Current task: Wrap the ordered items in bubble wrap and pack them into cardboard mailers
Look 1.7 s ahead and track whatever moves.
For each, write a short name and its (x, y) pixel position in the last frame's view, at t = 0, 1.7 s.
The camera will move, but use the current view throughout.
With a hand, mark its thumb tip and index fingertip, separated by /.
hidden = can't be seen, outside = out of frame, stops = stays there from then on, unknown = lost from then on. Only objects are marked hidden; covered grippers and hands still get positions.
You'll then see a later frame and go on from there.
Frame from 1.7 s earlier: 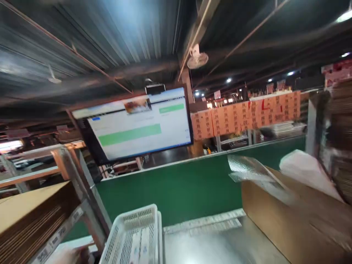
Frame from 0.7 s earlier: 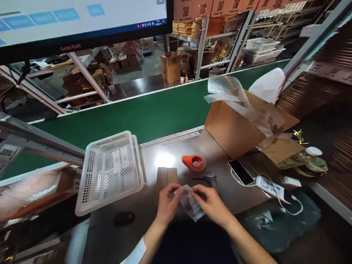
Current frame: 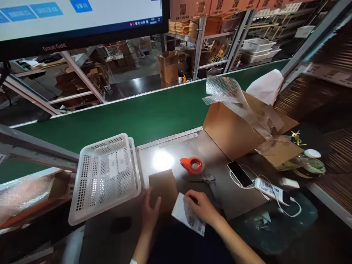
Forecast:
white shipping label: (188, 214) (169, 221)
left hand: (160, 195)/(156, 188) (162, 211)/(163, 204)
right hand: (185, 196)/(184, 203) (164, 207)/(166, 203)

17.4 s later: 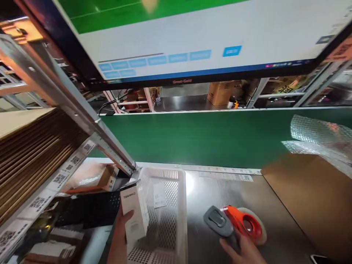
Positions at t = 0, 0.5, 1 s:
grey barcode scanner: (221, 226) (170, 206) outside
bunch of white product boxes: (134, 210) (146, 220) (162, 232)
right hand: (221, 240)/(226, 233) (171, 217)/(173, 215) outside/(225, 259)

